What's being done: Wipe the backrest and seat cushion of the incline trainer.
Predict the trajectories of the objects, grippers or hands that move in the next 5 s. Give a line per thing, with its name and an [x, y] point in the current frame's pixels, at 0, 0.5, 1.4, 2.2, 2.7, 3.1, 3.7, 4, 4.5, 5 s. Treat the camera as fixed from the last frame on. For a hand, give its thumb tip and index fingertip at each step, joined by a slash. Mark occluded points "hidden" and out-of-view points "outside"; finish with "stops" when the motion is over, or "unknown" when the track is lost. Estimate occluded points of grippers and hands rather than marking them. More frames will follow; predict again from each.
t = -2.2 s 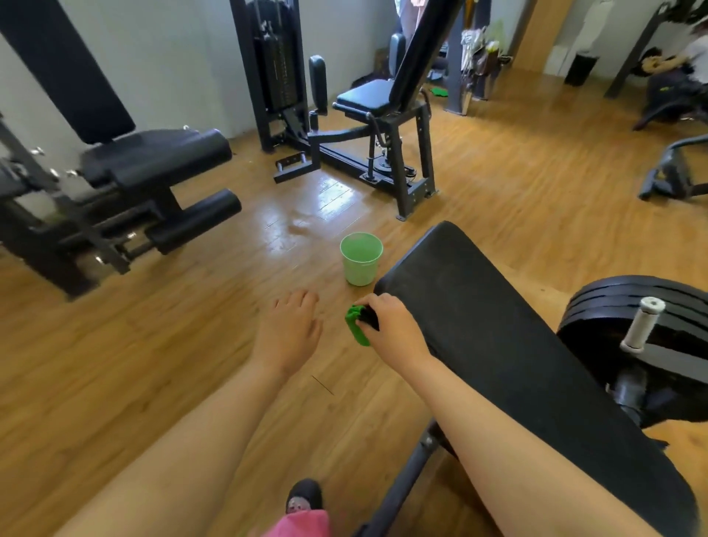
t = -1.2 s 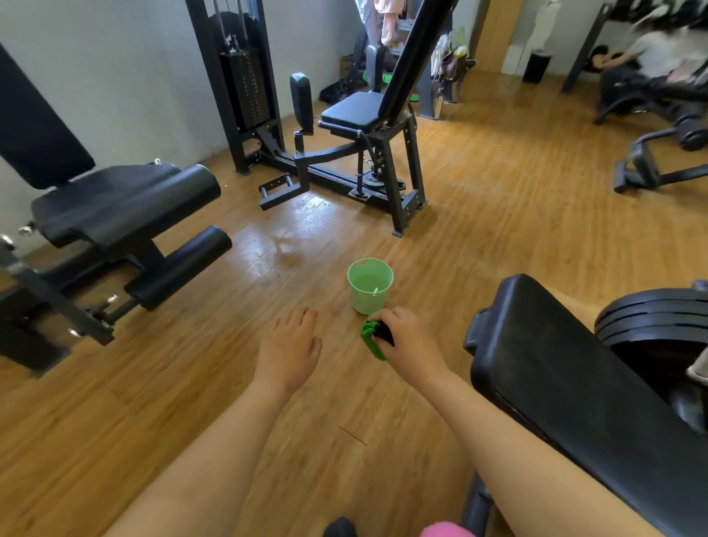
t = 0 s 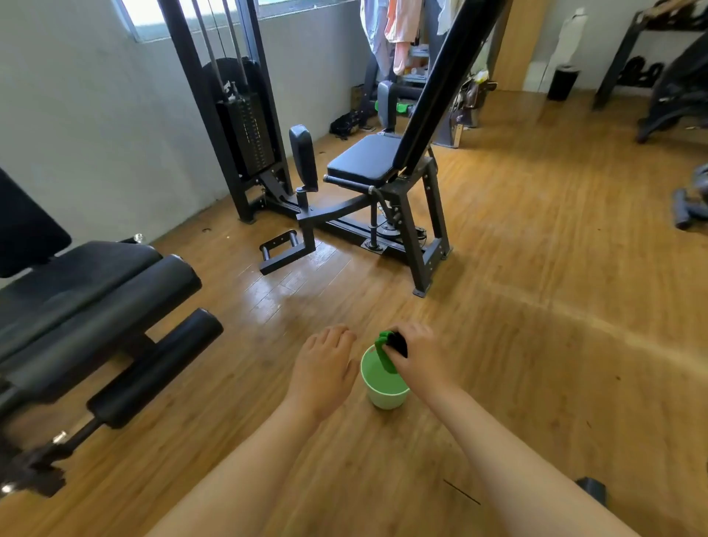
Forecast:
green and black cleaning cloth: [389, 349] [346, 249] [348, 130] [419, 55] outside outside outside outside outside outside
left hand: [354, 363]/[352, 351] [315, 250]/[321, 240] [330, 136]/[333, 126] [413, 60]/[417, 51] outside outside outside outside outside outside
right hand: [384, 343]/[385, 331] [341, 245]/[344, 240] [345, 129]/[346, 120] [418, 54]/[419, 45] outside outside outside outside outside outside

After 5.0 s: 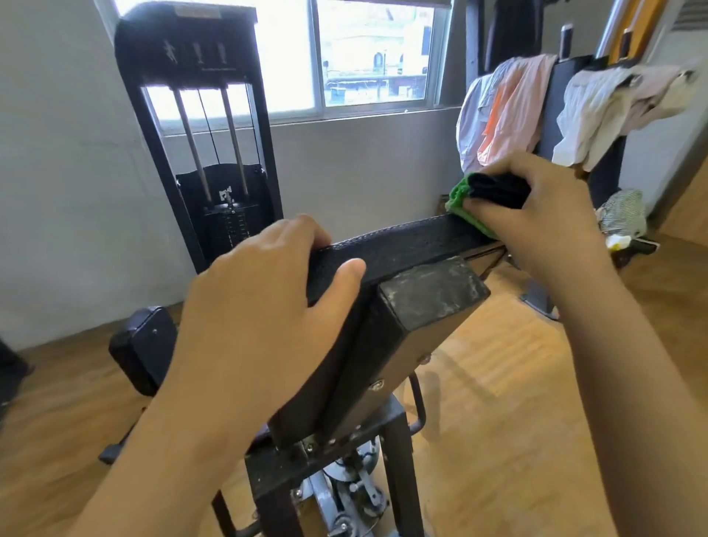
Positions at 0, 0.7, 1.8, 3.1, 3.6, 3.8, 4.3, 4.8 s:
green and black cleaning cloth: [483, 198] [507, 234] [487, 277] [455, 316] [487, 268] [466, 288] [456, 286] [439, 319]
left hand: [379, 245]/[348, 244] [537, 217]/[459, 195] [507, 201]/[469, 215] [496, 203]/[467, 209] [492, 200]/[468, 209] [491, 199]/[468, 209] [483, 202]/[462, 210] [482, 199]/[463, 210]
right hand: [463, 196]/[470, 181] [497, 220]/[492, 224] [484, 271]/[483, 274] [442, 314]/[454, 314] [476, 276]/[488, 262] [455, 297]/[469, 285] [449, 289]/[457, 286] [431, 327]/[443, 317]

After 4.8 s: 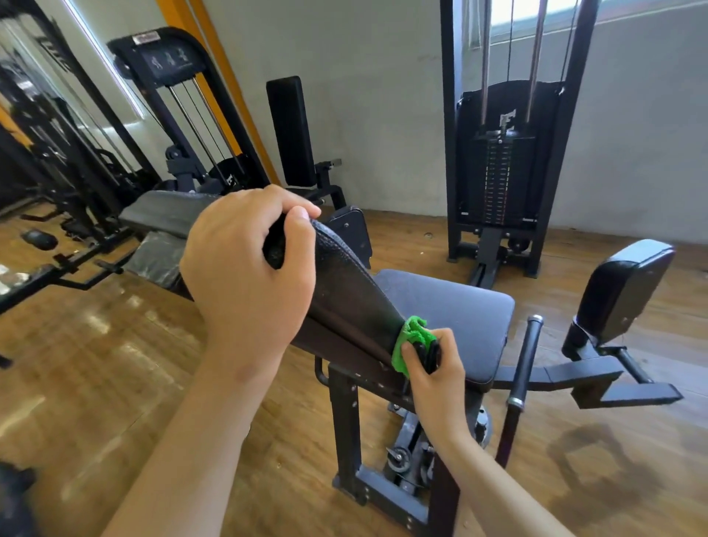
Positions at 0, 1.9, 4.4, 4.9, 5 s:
green and black cleaning cloth: [416, 345] [435, 368] [448, 384] [444, 366] [439, 359]
left hand: [282, 199]/[312, 209] [400, 316]/[388, 299] unknown
right hand: [403, 345]/[414, 346] [429, 374]/[433, 366] [445, 390]/[446, 378] [437, 369]/[441, 363] [432, 362]/[435, 352]

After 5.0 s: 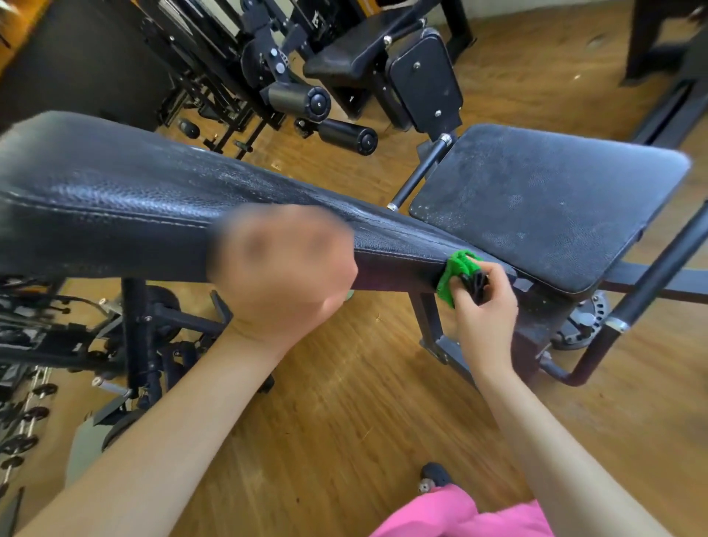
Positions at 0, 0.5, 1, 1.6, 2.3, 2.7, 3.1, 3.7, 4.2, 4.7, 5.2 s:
green and black cleaning cloth: [464, 278] [381, 272] [182, 395] [124, 347] [114, 160] [75, 138] [85, 132] [101, 147] [207, 173] [199, 160] [242, 178]
right hand: [453, 280]/[458, 269] [368, 280]/[368, 259] [183, 397]/[177, 398] [133, 352]/[138, 349] [123, 204]/[113, 184] [58, 176]/[45, 155] [31, 128]/[22, 102] [42, 130]/[53, 105] [68, 154]/[37, 128] [164, 159]/[131, 131] [200, 163]/[183, 136]

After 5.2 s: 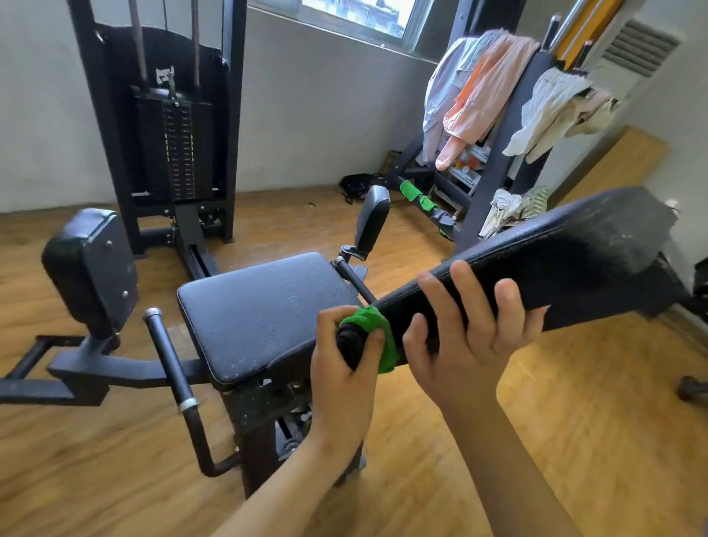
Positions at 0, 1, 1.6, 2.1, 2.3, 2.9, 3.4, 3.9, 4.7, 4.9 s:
green and black cleaning cloth: [366, 339] [330, 351] [332, 350] [297, 359] [317, 360] [284, 367] [306, 362] [279, 371] [270, 374] [304, 362]
left hand: [378, 328]/[364, 315] [337, 337]/[330, 328] [343, 343]/[334, 333] [306, 354]/[296, 346] [331, 362]/[315, 339] [295, 360]/[276, 355] [315, 359]/[298, 361] [287, 367]/[271, 372] [276, 372]/[266, 376] [312, 356]/[302, 356]
right hand: [422, 303]/[430, 265] [420, 301]/[419, 280] [418, 309]/[418, 282] [364, 311]/[359, 305] [364, 311]/[362, 309] [362, 318]/[358, 314] [359, 318]/[354, 316] [358, 316]/[351, 316] stops

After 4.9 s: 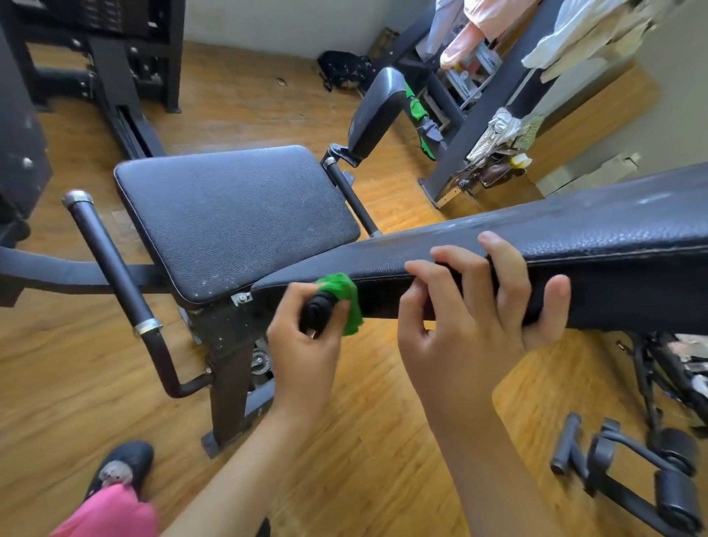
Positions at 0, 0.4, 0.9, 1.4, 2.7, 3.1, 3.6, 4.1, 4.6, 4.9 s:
green and black cleaning cloth: [332, 306] [255, 300] [242, 297] [270, 299] [704, 193] outside outside outside outside [483, 157]
left hand: [341, 299]/[331, 299] [261, 296]/[255, 297] [244, 302]/[243, 292] [281, 301]/[269, 296] outside outside unknown
right hand: [437, 265]/[421, 263] [438, 265]/[421, 264] [435, 264]/[423, 260] [429, 267]/[417, 266] outside/[704, 335] unknown

